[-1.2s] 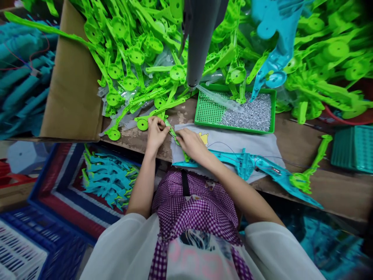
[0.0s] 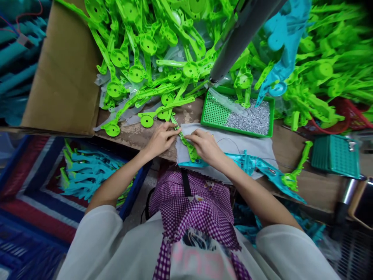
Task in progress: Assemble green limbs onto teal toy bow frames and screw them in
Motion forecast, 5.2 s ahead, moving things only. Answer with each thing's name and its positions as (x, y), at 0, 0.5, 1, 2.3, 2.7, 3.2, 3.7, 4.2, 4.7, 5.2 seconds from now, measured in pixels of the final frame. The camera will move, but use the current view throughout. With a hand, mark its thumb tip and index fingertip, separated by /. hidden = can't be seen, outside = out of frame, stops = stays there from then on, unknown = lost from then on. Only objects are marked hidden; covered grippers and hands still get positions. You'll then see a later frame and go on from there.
right hand: (191, 140)/(182, 139) (189, 142)/(184, 143) (189, 141)/(185, 140) (185, 142)/(188, 142) (184, 142)/(186, 142) (185, 143)/(185, 141) (177, 133)/(179, 130) (180, 132)/(180, 131) (179, 132)/(179, 131) (180, 134)/(180, 134)

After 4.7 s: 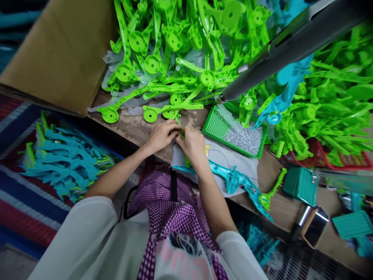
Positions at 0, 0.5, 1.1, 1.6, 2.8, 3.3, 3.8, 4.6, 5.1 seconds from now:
green plastic bow limb: (182, 138) (182, 139) (182, 141) (184, 145) (185, 145) (185, 144) (184, 142) (187, 150) (187, 152)
left hand: (176, 133)/(182, 130) (177, 134)/(181, 132) (178, 133)/(180, 133) (178, 133)/(180, 133) (184, 147)/(185, 146) (182, 147)/(183, 146) (184, 145)/(185, 141) (184, 145)/(189, 147) (182, 145)/(185, 149)
right hand: (180, 135)/(179, 134) (181, 137)/(180, 137) (184, 138)/(182, 136) (189, 149)/(188, 152) (187, 146)/(185, 146) (186, 145)/(186, 146) (184, 144)/(186, 147) (197, 165)/(189, 159) (200, 165)/(192, 160)

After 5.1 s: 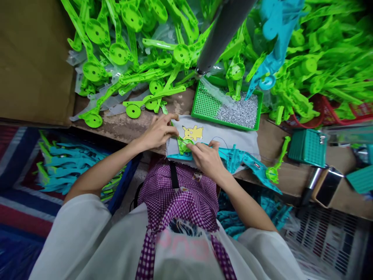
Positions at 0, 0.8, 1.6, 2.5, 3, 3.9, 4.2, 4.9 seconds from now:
green plastic bow limb: (179, 140) (178, 136) (176, 128) (175, 130) (175, 130) (174, 128) stops
left hand: (172, 134)/(176, 138) (171, 133)/(175, 138) (189, 150)/(196, 148) (194, 157)/(194, 147) (194, 157)/(194, 148) (194, 157)/(197, 148) stops
right hand: (194, 150)/(186, 147) (201, 152)/(193, 148) (201, 151)/(197, 149) (208, 147)/(201, 144) (205, 148)/(204, 151) (210, 144)/(209, 149) (219, 146)/(217, 151) (220, 146)/(218, 151)

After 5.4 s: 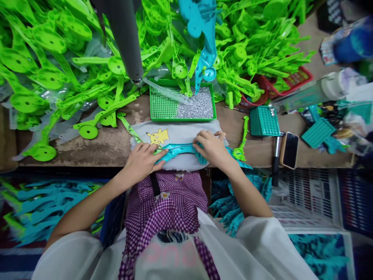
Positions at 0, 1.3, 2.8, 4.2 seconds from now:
green plastic bow limb: (136, 137) (135, 136) (137, 139) (141, 143)
left hand: (164, 161)/(167, 151) (164, 161)/(167, 150) (175, 150)/(181, 148) (76, 141)/(75, 135)
right hand: (195, 142)/(193, 144) (224, 147)/(223, 147) (187, 144)/(186, 147) (195, 157)/(193, 156)

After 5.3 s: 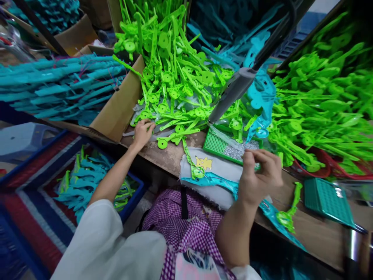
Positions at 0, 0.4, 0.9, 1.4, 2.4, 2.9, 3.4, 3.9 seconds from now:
translucent plastic limb cover: (139, 131) (149, 141) (152, 139) (141, 150) (174, 128) (174, 134) (177, 131) (177, 131)
left hand: (154, 124)/(154, 123) (150, 143)/(149, 139) (145, 145)/(143, 143) (127, 162)/(125, 161) (170, 140)/(169, 137) (179, 150)/(185, 147) (179, 151)/(185, 147) (176, 145)/(177, 139)
right hand: (245, 151)/(241, 151) (204, 173)/(202, 173) (194, 191)/(190, 190) (191, 191)/(187, 191) (188, 146)/(186, 147) (185, 146)/(186, 147) (184, 146)/(185, 147) (201, 152)/(198, 153)

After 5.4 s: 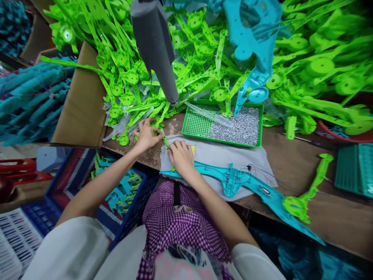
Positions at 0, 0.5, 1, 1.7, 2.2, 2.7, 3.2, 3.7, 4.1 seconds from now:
green plastic bow limb: (168, 147) (167, 147) (169, 152) (166, 147) (166, 147) (167, 149) (170, 152) (172, 155) (173, 155)
left hand: (162, 136)/(160, 134) (163, 136)/(160, 136) (163, 135)/(160, 137) (161, 137)/(163, 137) (161, 137)/(162, 137) (162, 139)/(164, 138) (164, 140)/(168, 143) (166, 143)/(169, 145) (166, 144)/(167, 145)
right hand: (169, 150)/(168, 150) (169, 150)/(169, 150) (174, 144)/(169, 136) (167, 149)/(168, 146) (167, 149)/(168, 147) (169, 151)/(169, 148) (172, 153)/(170, 150) (173, 156)/(173, 156) (172, 156)/(174, 156)

